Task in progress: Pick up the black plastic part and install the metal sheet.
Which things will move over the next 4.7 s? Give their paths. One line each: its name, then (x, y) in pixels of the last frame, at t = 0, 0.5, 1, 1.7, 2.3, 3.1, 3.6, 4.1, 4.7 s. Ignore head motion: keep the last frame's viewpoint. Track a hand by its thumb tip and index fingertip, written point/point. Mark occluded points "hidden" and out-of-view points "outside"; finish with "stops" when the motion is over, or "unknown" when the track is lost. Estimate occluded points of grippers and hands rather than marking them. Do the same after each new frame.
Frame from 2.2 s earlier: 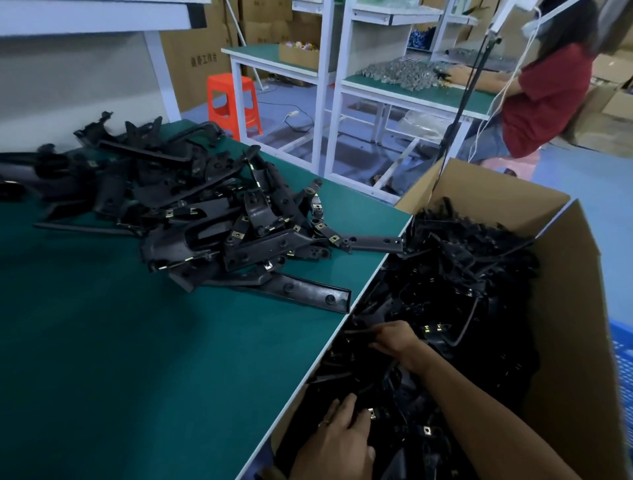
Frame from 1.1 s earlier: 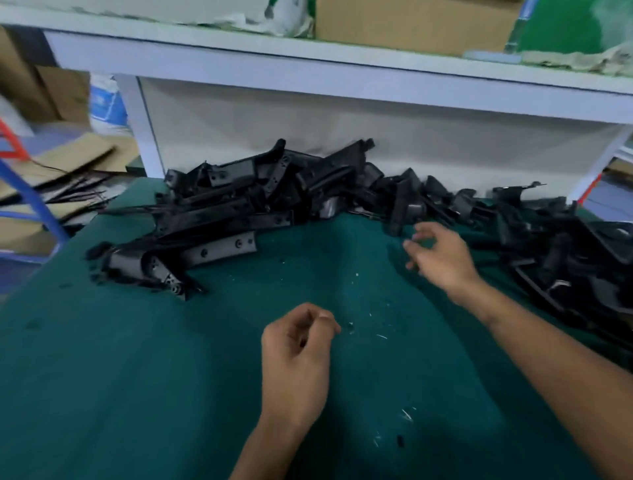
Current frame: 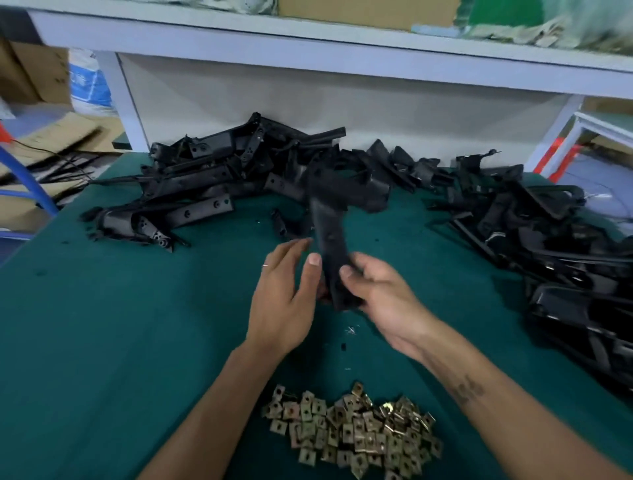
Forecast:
black angled plastic bracket: (330, 226) (294, 265) (298, 305) (299, 307) stops
small brass metal clip: hidden hidden hidden (374, 282) (361, 282) (352, 295) (352, 293) (350, 296) (346, 303)
left hand: (316, 252)/(317, 250) (277, 225)/(302, 241) (319, 283)/(316, 274) (333, 293)/(328, 287) (334, 295)/(332, 284) (334, 297)/(331, 286) (335, 295)/(329, 285) (333, 296)/(328, 288) (340, 300)/(332, 294)
right hand: (340, 268)/(325, 266) (343, 304)/(337, 310) (362, 386)/(352, 377) (372, 286)/(366, 271) (365, 288)/(359, 275) (359, 297)/(354, 281) (355, 298)/(356, 288) (355, 302)/(356, 292) (355, 306)/(354, 299)

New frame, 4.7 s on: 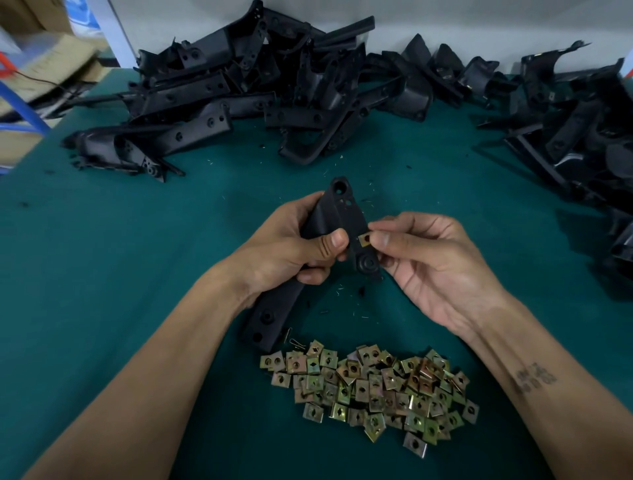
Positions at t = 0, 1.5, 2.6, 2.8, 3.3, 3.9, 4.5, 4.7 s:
black angled plastic bracket: (309, 245) (314, 252) (317, 255) (318, 253) (316, 253) (316, 255) (313, 251) (314, 249)
small brass metal clip: (365, 240) (369, 254) (371, 258) (371, 258) (370, 260) (370, 261) (369, 255) (368, 253)
small brass metal clip: hidden (424, 368) (458, 340) (460, 336) (460, 335) (463, 328) (392, 197) (381, 217)
left hand: (357, 236)/(348, 229) (357, 252)/(353, 240) (359, 256)/(358, 244) (359, 255)/(359, 243) (357, 258)/(356, 243) (357, 259)/(362, 244) (358, 251)/(361, 236) (356, 247)/(360, 233)
right hand: (376, 243)/(375, 235) (429, 376)/(427, 364) (469, 344)/(446, 335) (467, 340)/(448, 326) (462, 332)/(450, 322) (469, 339)/(446, 323) (394, 207)/(383, 190) (388, 221)/(370, 205)

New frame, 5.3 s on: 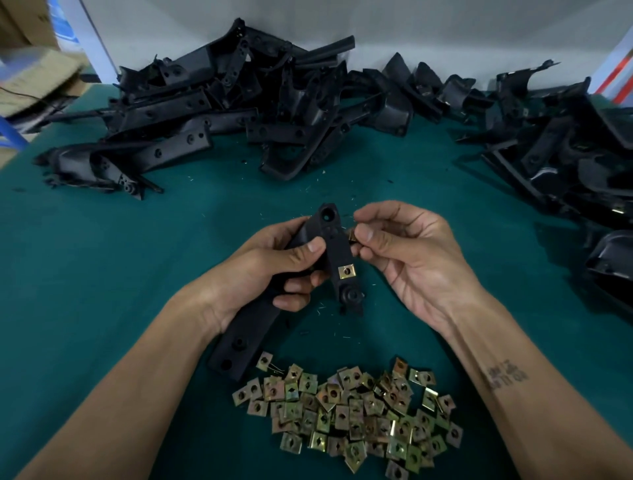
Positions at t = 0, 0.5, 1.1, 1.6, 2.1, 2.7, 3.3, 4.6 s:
black angled plastic bracket: (292, 269) (295, 270) (295, 272) (296, 274) (300, 280) (295, 277) (291, 277) (283, 261)
small brass metal clip: (346, 271) (349, 274) (351, 280) (351, 283) (354, 299) (350, 293) (346, 291) hidden
small brass metal clip: (352, 235) (361, 224) (352, 237) (354, 239) (358, 255) (348, 249) (342, 246) (329, 216)
left hand: (326, 248)/(335, 249) (329, 252)/(334, 252) (331, 257)/(338, 258) (332, 259)/(339, 258) (336, 272)/(346, 269) (331, 268)/(341, 266) (326, 265)/(339, 267) (319, 236)/(321, 243)
right hand: (359, 237)/(357, 220) (372, 232)/(361, 203) (363, 244)/(361, 231) (355, 243)/(367, 229) (368, 261)/(374, 244) (352, 255)/(360, 240) (351, 249)/(362, 237) (329, 242)/(349, 267)

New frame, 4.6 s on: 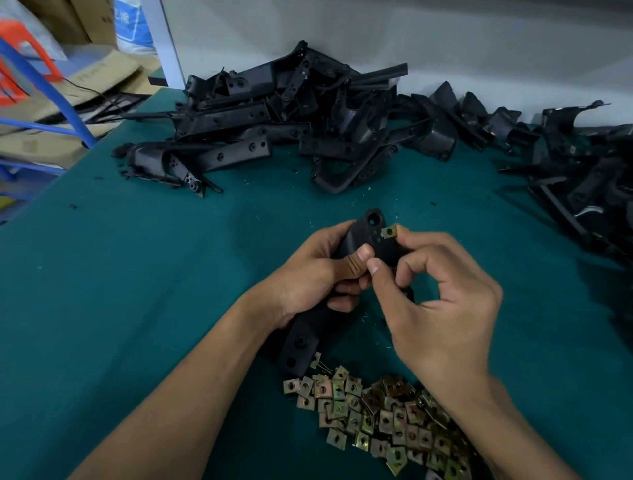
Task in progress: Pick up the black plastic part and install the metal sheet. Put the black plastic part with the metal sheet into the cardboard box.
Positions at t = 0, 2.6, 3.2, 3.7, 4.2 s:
black angled plastic bracket: (338, 269) outside outside hidden hidden
left hand: (375, 250)/(376, 256) outside outside unknown
right hand: (385, 256)/(404, 282) outside outside unknown

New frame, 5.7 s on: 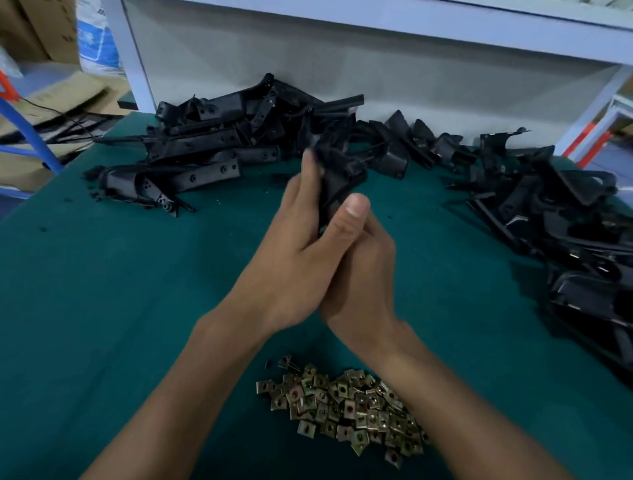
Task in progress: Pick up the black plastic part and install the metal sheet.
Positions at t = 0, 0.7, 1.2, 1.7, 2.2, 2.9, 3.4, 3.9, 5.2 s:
black angled plastic bracket: (334, 183) (284, 149) (270, 231) (292, 264) (300, 266) stops
small brass metal clip: hidden hidden hidden (386, 253) (372, 266) (371, 257) (366, 261) (362, 261) (360, 264)
left hand: (355, 194)/(318, 151) (308, 145)/(299, 149) (287, 205)/(285, 216) (327, 260)/(330, 258) (339, 259)/(338, 251) (345, 263)/(344, 256) stops
right hand: (312, 232)/(302, 202) (283, 341)/(266, 335) (292, 342)/(289, 346) (386, 258)/(382, 244) (373, 270)/(373, 258) (373, 264)/(369, 252) (373, 265)/(370, 254) (368, 266)/(370, 258) (364, 268)/(367, 265)

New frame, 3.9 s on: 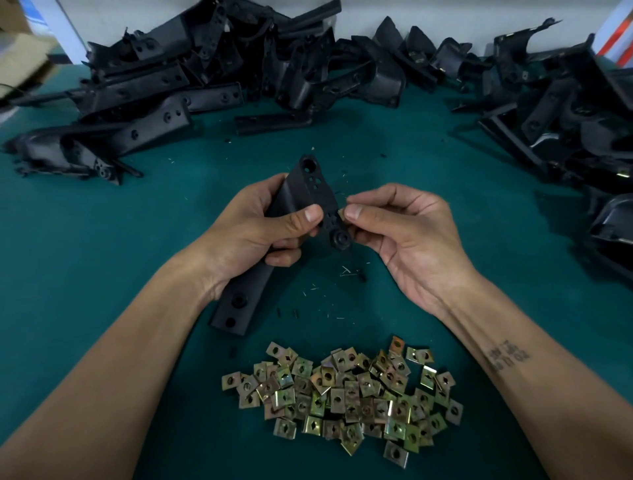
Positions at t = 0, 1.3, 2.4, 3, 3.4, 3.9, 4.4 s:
black angled plastic bracket: (277, 228) (274, 231) (267, 227) (284, 241) stops
small brass metal clip: (342, 213) (338, 217) (317, 207) (335, 238) (330, 237) (341, 238) (344, 238)
left hand: (319, 214)/(315, 207) (319, 214)/(315, 211) (306, 200)/(307, 203) (321, 230)/(328, 227) (324, 234)/(328, 236) (325, 228)/(323, 231) (327, 227)/(326, 229)
right hand: (350, 218)/(352, 207) (344, 221)/(348, 217) (345, 212)/(313, 213) (340, 238)/(340, 246) (334, 240)/(326, 250) (403, 370)/(378, 340) (441, 284)/(426, 277)

